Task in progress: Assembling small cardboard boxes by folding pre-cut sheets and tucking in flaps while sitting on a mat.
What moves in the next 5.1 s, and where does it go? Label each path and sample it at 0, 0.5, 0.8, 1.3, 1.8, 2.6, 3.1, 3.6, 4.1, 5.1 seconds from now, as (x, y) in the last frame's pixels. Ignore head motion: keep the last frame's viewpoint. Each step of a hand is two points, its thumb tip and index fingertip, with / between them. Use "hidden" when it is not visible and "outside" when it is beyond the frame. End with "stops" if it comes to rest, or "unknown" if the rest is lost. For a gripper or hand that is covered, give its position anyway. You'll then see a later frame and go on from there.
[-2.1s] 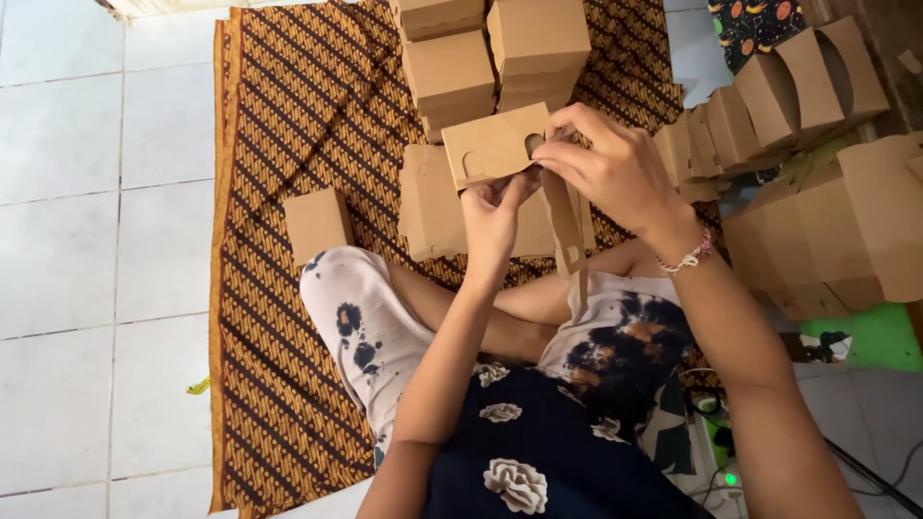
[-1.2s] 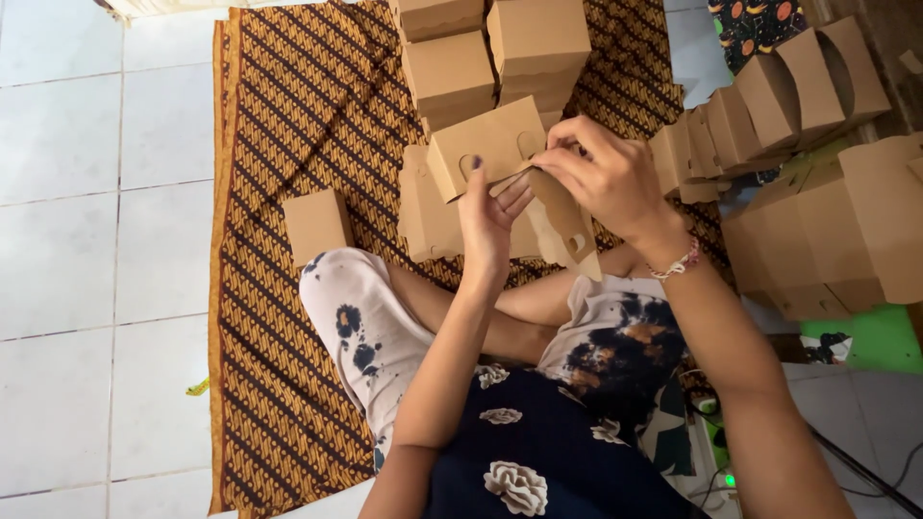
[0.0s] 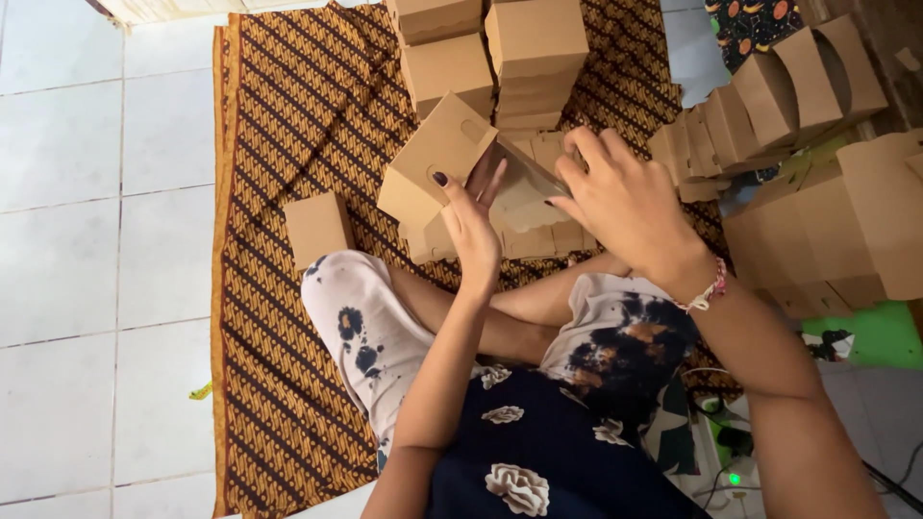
brown cardboard box: (469, 166) (468, 168) (483, 193) (500, 198) (502, 179) (500, 194) (492, 196) (486, 192) (481, 191) (473, 185)
left hand: (439, 178)/(485, 140) (422, 174)/(464, 147) (462, 169)/(478, 179) (566, 207)/(536, 233) (539, 201)/(553, 204) (554, 169)/(571, 167) (545, 170)/(562, 168) (540, 168)/(554, 160) (533, 166)/(545, 157) (503, 160)/(530, 156)
right hand: (562, 197)/(577, 175) (548, 181)/(558, 188) (527, 195)/(536, 196) (531, 201)/(541, 196) (547, 155)/(552, 156) (567, 145)/(575, 138) (571, 144)/(570, 139) (566, 139)/(565, 138) (565, 128)/(564, 125) (555, 126)/(558, 136)

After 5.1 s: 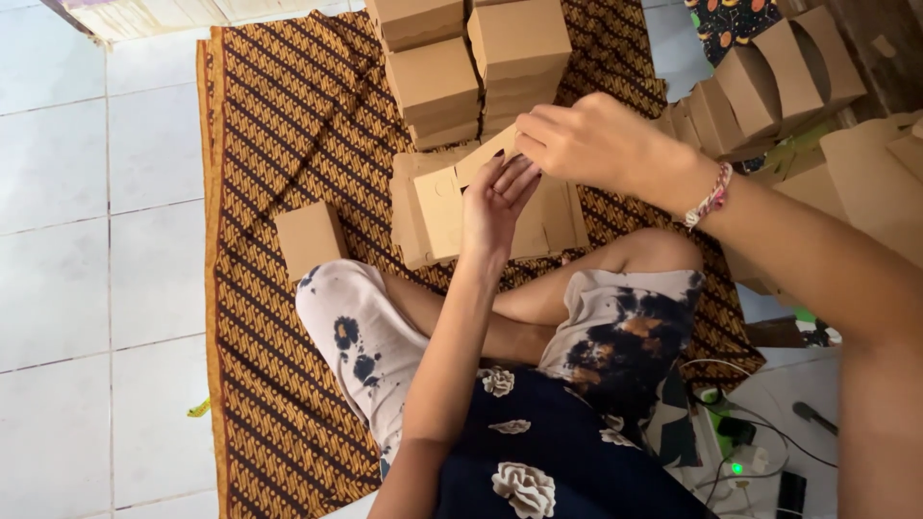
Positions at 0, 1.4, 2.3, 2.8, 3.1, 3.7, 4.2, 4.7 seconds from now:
brown cardboard box: (464, 187) (491, 143) (477, 146) (523, 142) (516, 159) (513, 170) (505, 169) (497, 150)
left hand: (493, 161)/(520, 157) (429, 155)/(437, 142) (389, 158)/(396, 149) (457, 151)/(466, 129) (487, 146)/(484, 126) (481, 145)/(487, 139) (491, 147)/(486, 135) (503, 158)/(496, 131)
right hand: (544, 126)/(547, 136) (577, 113)/(579, 75) (554, 91)/(554, 64) (538, 95)/(539, 87) (538, 110)/(537, 103) (528, 125)/(528, 122) (536, 118)/(537, 120) (536, 137)/(538, 130)

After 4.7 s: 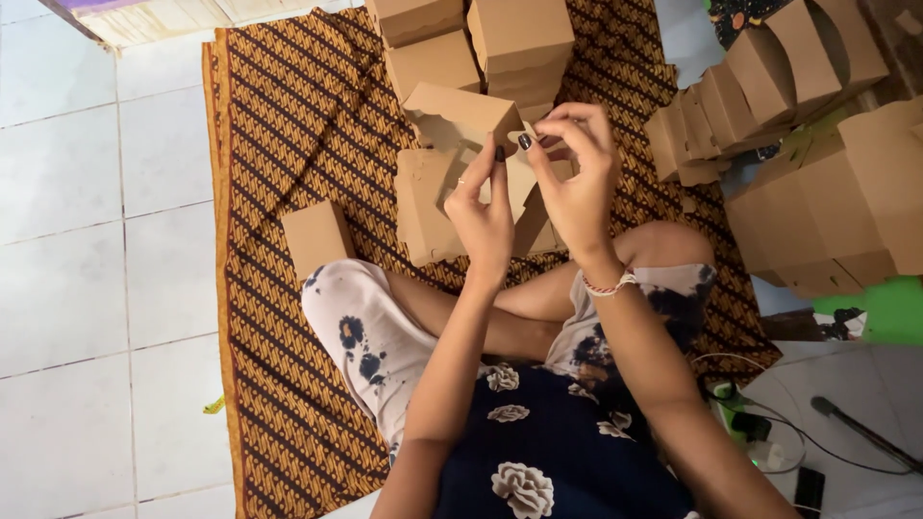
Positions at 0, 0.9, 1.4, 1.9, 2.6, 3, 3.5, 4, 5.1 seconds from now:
brown cardboard box: (493, 151) (480, 156) (471, 156) (477, 157) (469, 162) (519, 158) (509, 123) (494, 124) (496, 134)
left hand: (500, 159)/(491, 133) (508, 165)/(501, 141) (501, 163)/(492, 135) (511, 171)/(498, 134) (528, 178)/(522, 138) (404, 171)/(413, 144) (403, 202)/(421, 166) (424, 201)/(445, 179) (430, 200)/(453, 184)
right hand: (532, 137)/(534, 130) (526, 145)/(529, 141) (522, 143)/(525, 141) (521, 147)/(520, 146) (512, 160)/(538, 84) (598, 108)/(606, 45) (628, 95)/(639, 41) (603, 111)/(622, 51) (611, 127)/(611, 67)

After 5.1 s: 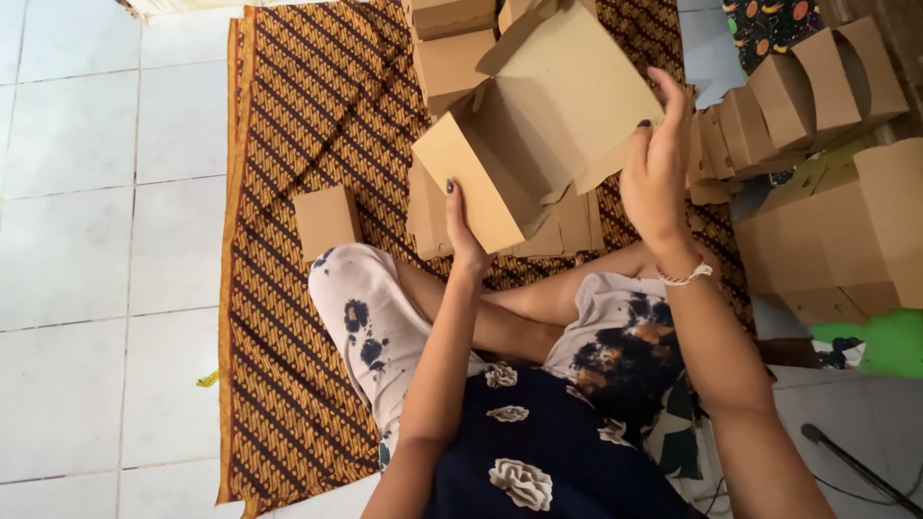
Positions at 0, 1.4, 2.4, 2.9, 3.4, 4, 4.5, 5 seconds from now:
brown cardboard box: (526, 130) (493, 160) (498, 189) (497, 192) (489, 181) (459, 130) (443, 63) (453, 56)
left hand: (451, 190)/(474, 177) (456, 173)/(425, 160) (376, 185)/(376, 153) (450, 195)/(413, 156) (450, 191)/(409, 159) (387, 217)/(345, 190) (373, 234)/(361, 223) (369, 232)/(362, 223)
right hand: (643, 132)/(652, 73) (576, 192)/(564, 147) (530, 240)/(531, 218) (525, 236)/(529, 218) (524, 239)/(590, 190) (469, 145)/(478, 150) (441, 69)/(467, 95) (451, 63)/(474, 86)

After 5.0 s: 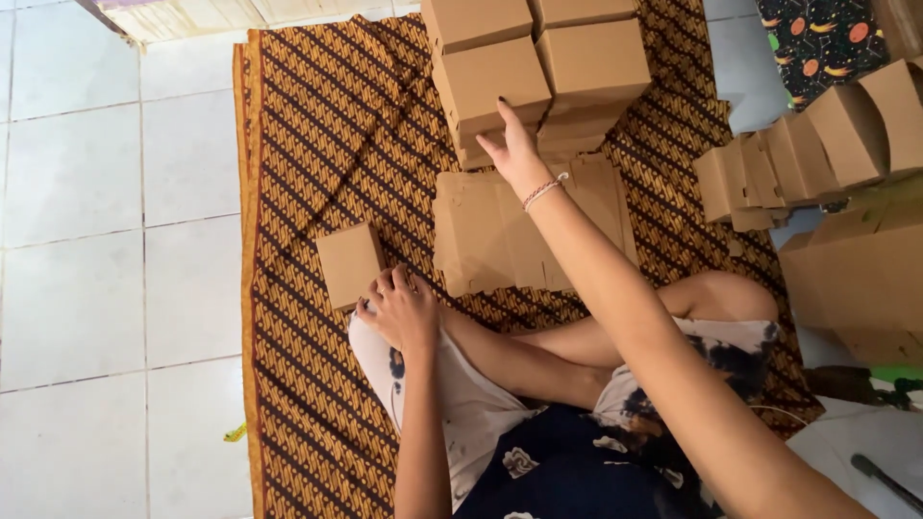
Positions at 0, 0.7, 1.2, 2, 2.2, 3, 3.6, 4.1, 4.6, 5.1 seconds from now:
pre-cut cardboard box sheet: (531, 226) (531, 226) (531, 226) (526, 223) (522, 223) (512, 225) (510, 252) (518, 297) (603, 332) (610, 256)
left hand: (412, 281)/(404, 271) (413, 277)/(406, 269) (417, 280)/(408, 273) (417, 290)/(409, 283) (418, 289)/(411, 283) (425, 297)/(415, 288) (597, 327)/(503, 266) (525, 319)/(518, 272) (621, 381)/(672, 370) (574, 309)/(563, 336)
right hand: (497, 98)/(515, 116) (500, 92)/(516, 112) (594, 201)/(610, 209) (608, 246)/(612, 244) (604, 243)/(608, 242) (606, 243)/(606, 229) (598, 350)/(588, 332) (586, 391)/(573, 339) (707, 297)/(705, 273) (720, 282)/(715, 288)

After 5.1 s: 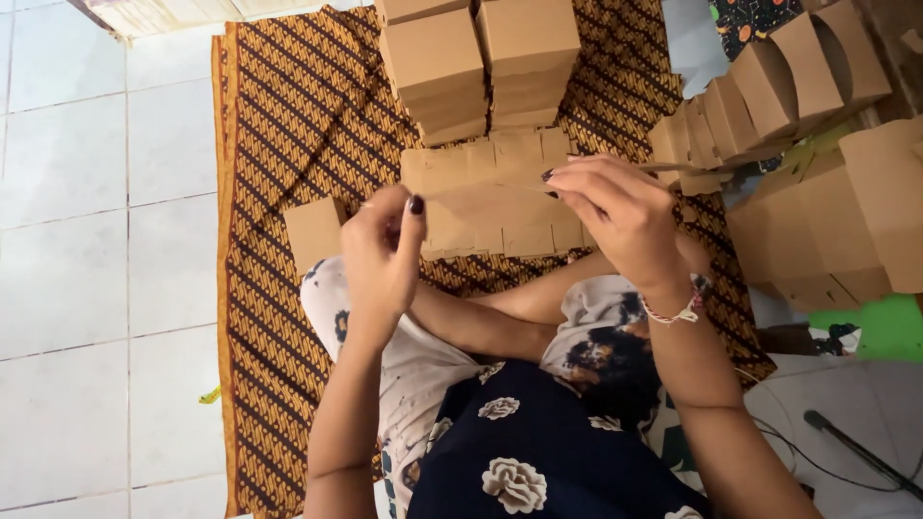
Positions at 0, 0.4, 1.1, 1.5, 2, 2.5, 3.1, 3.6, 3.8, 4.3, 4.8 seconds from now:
pre-cut cardboard box sheet: (512, 195) (507, 187) (467, 136) (472, 140) (472, 143) (469, 136) (467, 139) (486, 172) (506, 165) (512, 155) (459, 159)
left hand: (417, 198)/(426, 235) (459, 192)/(449, 205) (504, 185)/(512, 160) (519, 185)/(518, 157) (526, 183)/(523, 157) (512, 181)/(498, 150) (521, 199)/(511, 159) (501, 218)/(508, 180) (423, 201)/(458, 166) (467, 204)/(449, 179) (525, 232)/(516, 208)
right hand: (556, 180)/(549, 183) (550, 172)/(543, 178) (568, 133)/(571, 142) (559, 145)/(562, 149) (547, 151)/(552, 156) (544, 155)/(551, 159) (524, 165)/(534, 170) (588, 145)/(588, 150) (620, 138)/(622, 148) (621, 145)/(632, 139) (496, 248)/(505, 214)

